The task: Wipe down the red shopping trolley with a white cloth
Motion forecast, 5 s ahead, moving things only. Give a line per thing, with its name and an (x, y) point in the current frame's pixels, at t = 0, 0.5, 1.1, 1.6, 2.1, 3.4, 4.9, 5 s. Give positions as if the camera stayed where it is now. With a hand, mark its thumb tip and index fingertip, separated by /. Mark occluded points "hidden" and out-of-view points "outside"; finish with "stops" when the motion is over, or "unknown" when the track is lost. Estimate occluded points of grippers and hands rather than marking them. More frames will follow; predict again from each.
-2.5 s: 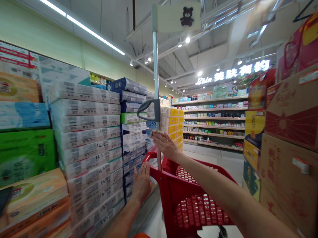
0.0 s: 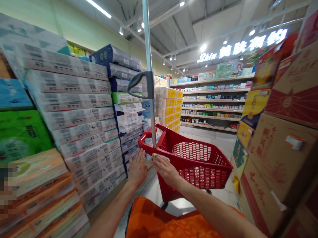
red shopping trolley: (183, 167) (182, 165) (183, 165) (184, 165) (182, 165) (182, 163) (179, 157) (179, 157)
white cloth: (157, 157) (161, 145) (177, 151) (200, 155) (148, 109) (169, 148) (176, 141) (178, 140)
left hand: (143, 166)/(145, 152) (150, 163)/(153, 149) (157, 164)/(162, 150) (158, 161)/(162, 148) (145, 156)/(147, 143) (152, 151)/(152, 146) (172, 156)/(170, 142) (168, 155)/(168, 142)
right hand: (160, 174)/(153, 169) (164, 157)/(159, 150) (181, 161)/(175, 152) (202, 166)/(195, 155) (153, 122)/(146, 116) (175, 158)/(167, 150) (183, 151)/(176, 140) (186, 152)/(178, 141)

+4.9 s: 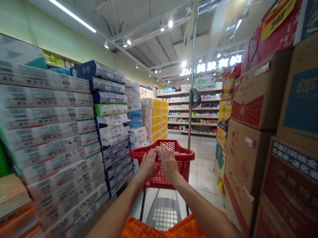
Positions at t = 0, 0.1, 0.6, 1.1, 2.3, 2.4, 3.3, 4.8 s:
white cloth: (160, 150) (162, 149) (169, 147) (156, 148) (153, 152) (147, 153) (170, 153) (169, 153)
left hand: (157, 165)/(155, 152) (153, 165)/(153, 151) (145, 166)/(147, 153) (155, 154)/(155, 145) (149, 158)/(153, 152) (145, 157)/(148, 151) (166, 158)/(170, 152) (165, 158)/(170, 151)
right hand: (167, 159)/(160, 149) (170, 159)/(162, 150) (170, 154)/(165, 145) (157, 159)/(158, 142) (180, 160)/(177, 151) (183, 156)/(181, 150) (188, 155)/(183, 152) (183, 155)/(183, 146)

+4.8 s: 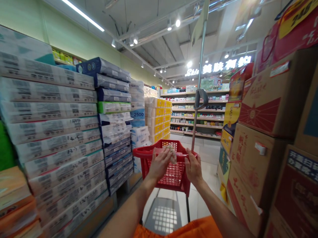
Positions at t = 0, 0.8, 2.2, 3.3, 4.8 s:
white cloth: (171, 155) (164, 153) (167, 154) (170, 155) (169, 155)
left hand: (167, 161)/(172, 153) (158, 158)/(163, 151) (164, 158)/(168, 151) (167, 160)/(171, 153) (165, 160)/(169, 151)
right hand: (186, 158)/(186, 148) (181, 159)/(178, 152) (188, 161)/(184, 152) (188, 161)/(185, 152) (181, 156)/(180, 146)

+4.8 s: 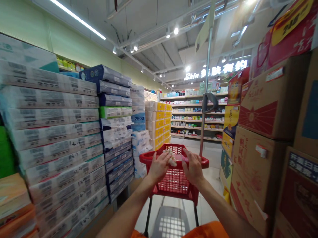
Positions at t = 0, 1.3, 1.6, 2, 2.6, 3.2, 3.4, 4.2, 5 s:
red shopping trolley: (174, 173) (172, 173) (170, 173) (169, 173) (169, 174) (169, 175) (167, 178) (170, 175) (168, 176)
white cloth: (171, 159) (181, 156) (192, 158) (178, 161) (191, 157) (182, 159) (178, 159) (188, 160) (176, 161)
left hand: (166, 163)/(171, 154) (161, 167)/(159, 159) (158, 168)/(157, 160) (157, 169)/(156, 160) (160, 169)/(158, 160) (161, 171)/(158, 161) (160, 171)/(157, 162) (160, 170)/(157, 161) (161, 171)/(154, 167)
right hand: (183, 159)/(181, 149) (182, 160)/(178, 153) (190, 154)/(187, 151) (179, 159)/(176, 154) (188, 156)/(186, 152) (182, 158)/(180, 153) (179, 161)/(177, 156) (185, 159)/(183, 154) (175, 163)/(172, 156)

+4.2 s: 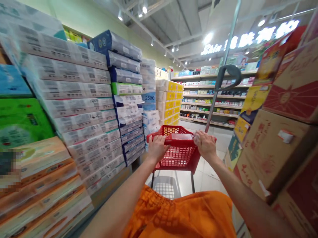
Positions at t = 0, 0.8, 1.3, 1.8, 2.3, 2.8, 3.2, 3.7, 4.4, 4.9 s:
red shopping trolley: (179, 149) (177, 149) (174, 149) (172, 152) (171, 154) (171, 153) stops
white cloth: (197, 138) (185, 138) (185, 139) (200, 140) (189, 143) (185, 143) (184, 143) (212, 136) (191, 166) (184, 162)
left hand: (169, 145)/(167, 136) (170, 144)/(164, 141) (184, 154)/(177, 142) (172, 161)/(170, 144) (164, 160)/(167, 147) (164, 162)/(165, 148) unknown
right hand: (194, 137)/(193, 132) (184, 139)/(182, 134) (191, 138)/(187, 136) (202, 143)/(199, 140) (189, 143)/(188, 141) (187, 146)/(185, 142) (186, 146)/(184, 141) (211, 145)/(205, 137) (199, 167)/(191, 162) (184, 167)/(179, 162)

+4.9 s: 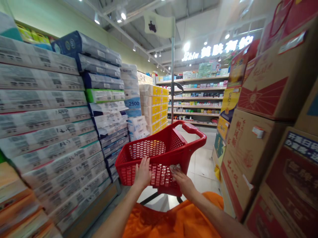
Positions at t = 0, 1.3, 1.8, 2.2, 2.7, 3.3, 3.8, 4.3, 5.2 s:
white cloth: (174, 169) (191, 149) (167, 170) (140, 175) (127, 179) (139, 157) (156, 168) (164, 168) (180, 157)
left hand: (150, 171)/(151, 158) (154, 178)/(156, 169) (145, 183)/(147, 170) (120, 193)/(122, 178) (107, 201)/(107, 186) (126, 188)/(127, 173) (140, 182)/(141, 168) (149, 178)/(152, 164) (161, 177)/(164, 163)
right hand: (175, 175)/(169, 171) (190, 157)/(186, 150) (165, 175)/(159, 170) (136, 182)/(132, 179) (125, 187)/(121, 184) (140, 172)/(134, 167) (156, 175)/(149, 171) (163, 174)/(157, 169) (181, 168)/(175, 164)

